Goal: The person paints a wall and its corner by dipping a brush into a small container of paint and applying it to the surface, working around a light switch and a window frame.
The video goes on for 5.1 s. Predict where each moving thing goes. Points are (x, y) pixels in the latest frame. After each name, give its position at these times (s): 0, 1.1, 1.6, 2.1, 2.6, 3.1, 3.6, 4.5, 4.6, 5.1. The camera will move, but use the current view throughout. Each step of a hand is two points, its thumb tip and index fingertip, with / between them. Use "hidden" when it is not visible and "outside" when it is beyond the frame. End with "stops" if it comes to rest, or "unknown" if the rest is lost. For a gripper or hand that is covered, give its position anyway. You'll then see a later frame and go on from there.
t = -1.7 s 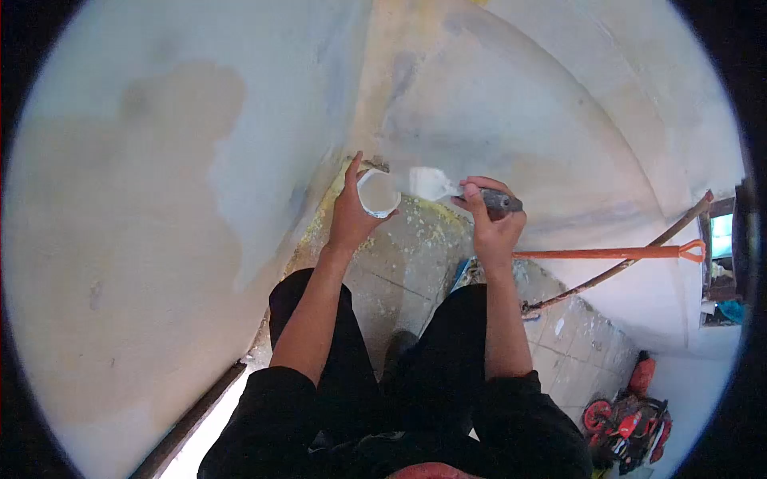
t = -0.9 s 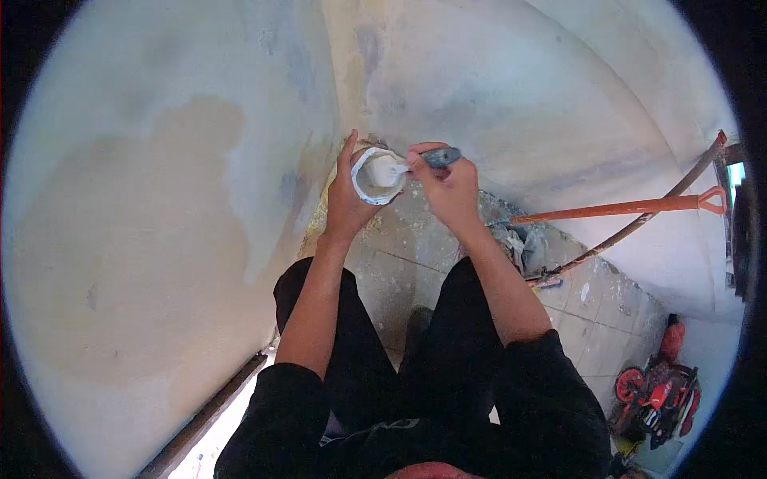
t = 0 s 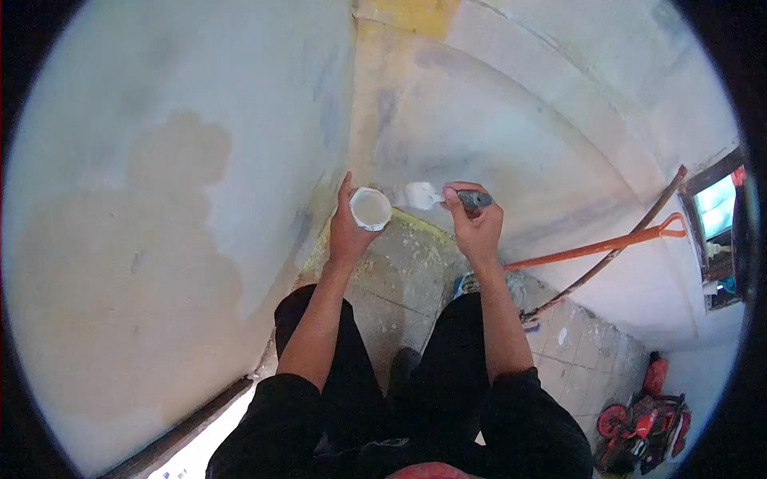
small white paint cup: (370, 208) (379, 217) (378, 216) (376, 218) (363, 213) (367, 212) (373, 212) (385, 215) stops
paintbrush with gray handle: (447, 198) (394, 128) (405, 130) (392, 106) (388, 151) (405, 162) (426, 205) (410, 211) (419, 209) (432, 209)
left hand: (390, 220)/(346, 171) (395, 234)/(365, 179) (394, 233)/(364, 179) (391, 234)/(363, 180) (381, 227)/(344, 179) (385, 227)/(350, 177) (391, 227)/(358, 175) (403, 228)/(372, 174) stops
right hand: (446, 188)/(447, 186) (407, 146)/(386, 132) (416, 159)/(392, 138) (395, 135)/(376, 115) (393, 163)/(379, 150) (412, 183)/(395, 164) (428, 197)/(429, 193) (410, 202)/(413, 201) (420, 200)/(422, 199) (437, 200)/(439, 196)

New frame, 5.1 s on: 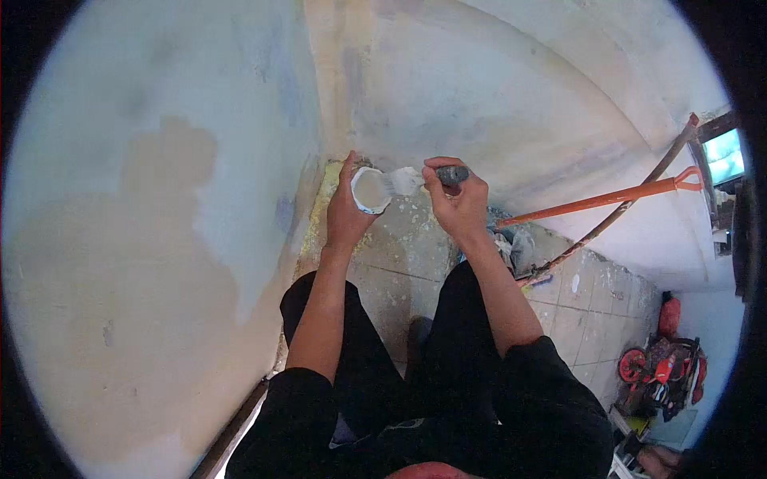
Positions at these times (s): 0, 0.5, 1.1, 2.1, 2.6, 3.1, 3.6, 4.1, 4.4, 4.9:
paintbrush with gray handle: (423, 178) (409, 189) outside outside outside outside (505, 54) (519, 39) (408, 20) (544, 4)
left hand: (390, 202)/(350, 148) (392, 202)/(353, 149) (398, 206)/(356, 151) (397, 210)/(358, 153) (398, 208)/(359, 152) (397, 208)/(357, 152) (395, 206)/(356, 151) (397, 208)/(359, 153) (400, 208)/(365, 154) (392, 207)/(355, 152)
right hand: (427, 168)/(429, 162) (416, 176)/(415, 172) outside outside outside outside (489, 69)/(492, 53) (508, 52)/(515, 42) (404, 39)/(403, 23) outside

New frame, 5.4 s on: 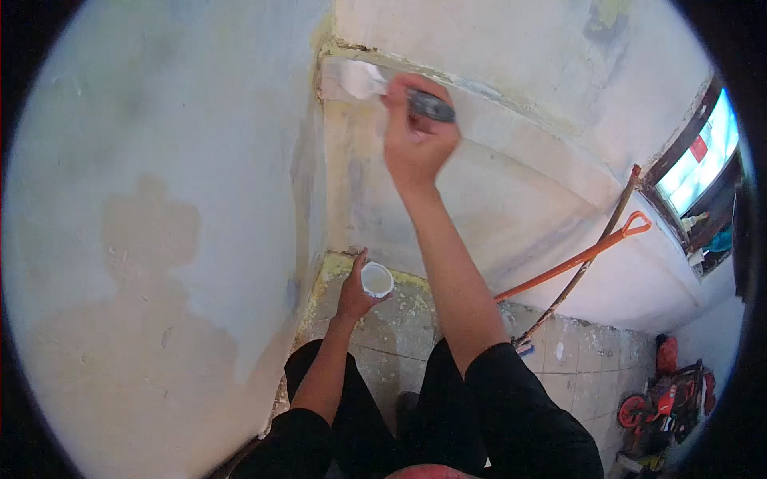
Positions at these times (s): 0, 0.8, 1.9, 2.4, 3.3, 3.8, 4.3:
paintbrush with gray handle: (391, 92) (359, 140) (361, 158) (350, 153) (352, 139) (369, 57) (434, 187)
right hand: (396, 88)/(403, 81) (357, 159)/(348, 151) (363, 184)/(349, 181) (351, 178)/(341, 173) (355, 137)/(353, 133) (370, 62)/(372, 57) (438, 183)/(440, 170)

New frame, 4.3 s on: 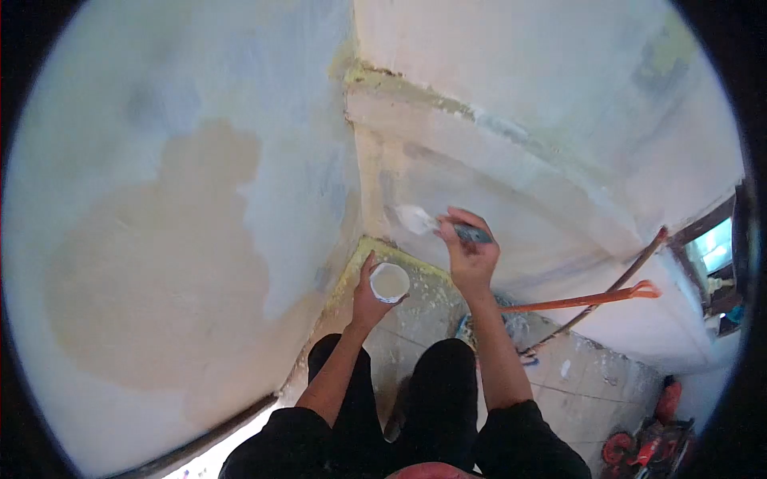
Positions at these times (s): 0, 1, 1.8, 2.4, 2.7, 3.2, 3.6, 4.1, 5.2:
small white paint cup: (389, 283) hidden (487, 38) (491, 78) (473, 80) (332, 140) (262, 273) (329, 242) (310, 223)
paintbrush with gray handle: (441, 226) hidden hidden hidden (656, 54) (551, 45) (427, 50) (429, 20) (510, 69)

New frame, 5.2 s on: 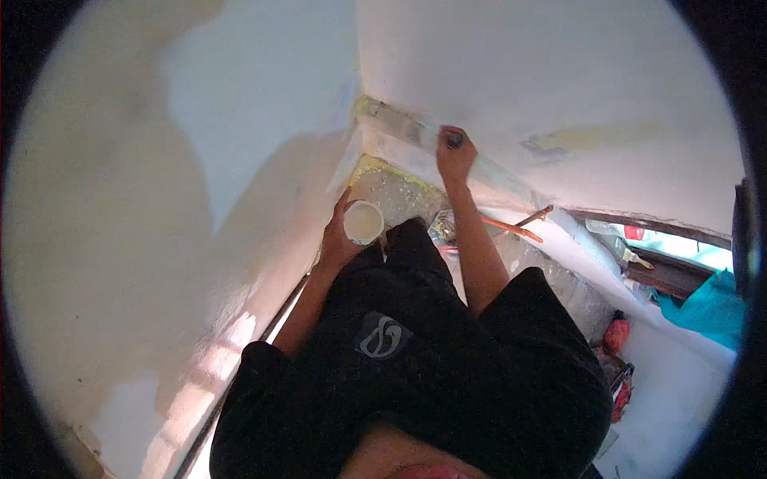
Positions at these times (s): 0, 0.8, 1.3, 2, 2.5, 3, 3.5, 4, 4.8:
small white paint cup: (362, 223) (359, 227) (367, 223) (357, 228) (361, 226) (359, 229) (371, 206) (378, 218) (368, 212)
paintbrush with gray handle: (440, 138) (399, 111) (435, 131) (399, 113) (391, 126) (395, 129) (413, 216) (400, 223) (418, 214)
left hand: (379, 234)/(348, 185) (378, 238)/(346, 187) (382, 235)/(354, 184) (376, 240)/(342, 191) (379, 238)/(348, 187) (378, 242)/(346, 191) (390, 221)/(356, 164) (396, 230)/(366, 173) (384, 224)/(353, 168)
right hand: (443, 128)/(444, 125) (402, 103)/(405, 101) (443, 124)/(444, 121) (402, 102)/(405, 101) (392, 116)/(394, 114) (396, 125)/(399, 122) (422, 208)/(423, 201) (395, 216)/(399, 208) (423, 207)/(426, 200)

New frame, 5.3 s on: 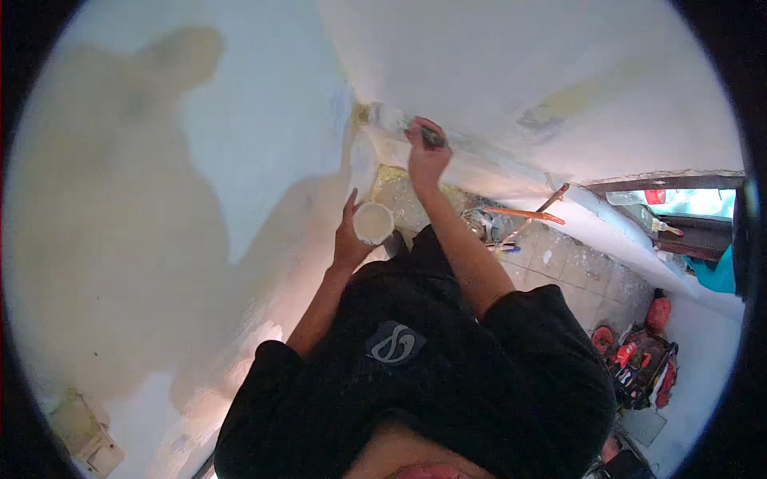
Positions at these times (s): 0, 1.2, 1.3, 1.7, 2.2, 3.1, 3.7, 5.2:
small white paint cup: (373, 223) (384, 242) (385, 242) (386, 241) (388, 232) (420, 219) (465, 267) (450, 289)
paintbrush with gray handle: (410, 127) (387, 133) (396, 130) (402, 125) (404, 130) (440, 218) (488, 275) (513, 262)
left hand: (392, 235)/(353, 187) (402, 253)/(371, 206) (402, 253)/(370, 206) (403, 253)/(371, 205) (405, 245)/(373, 195) (438, 229)/(405, 175) (482, 268)/(439, 241) (467, 287)/(407, 275)
right hand: (412, 122)/(413, 118) (387, 128)/(389, 125) (393, 125)/(394, 123) (404, 118)/(405, 116) (406, 124)/(410, 121) (438, 218)/(438, 211) (482, 276)/(480, 266) (515, 257)/(509, 240)

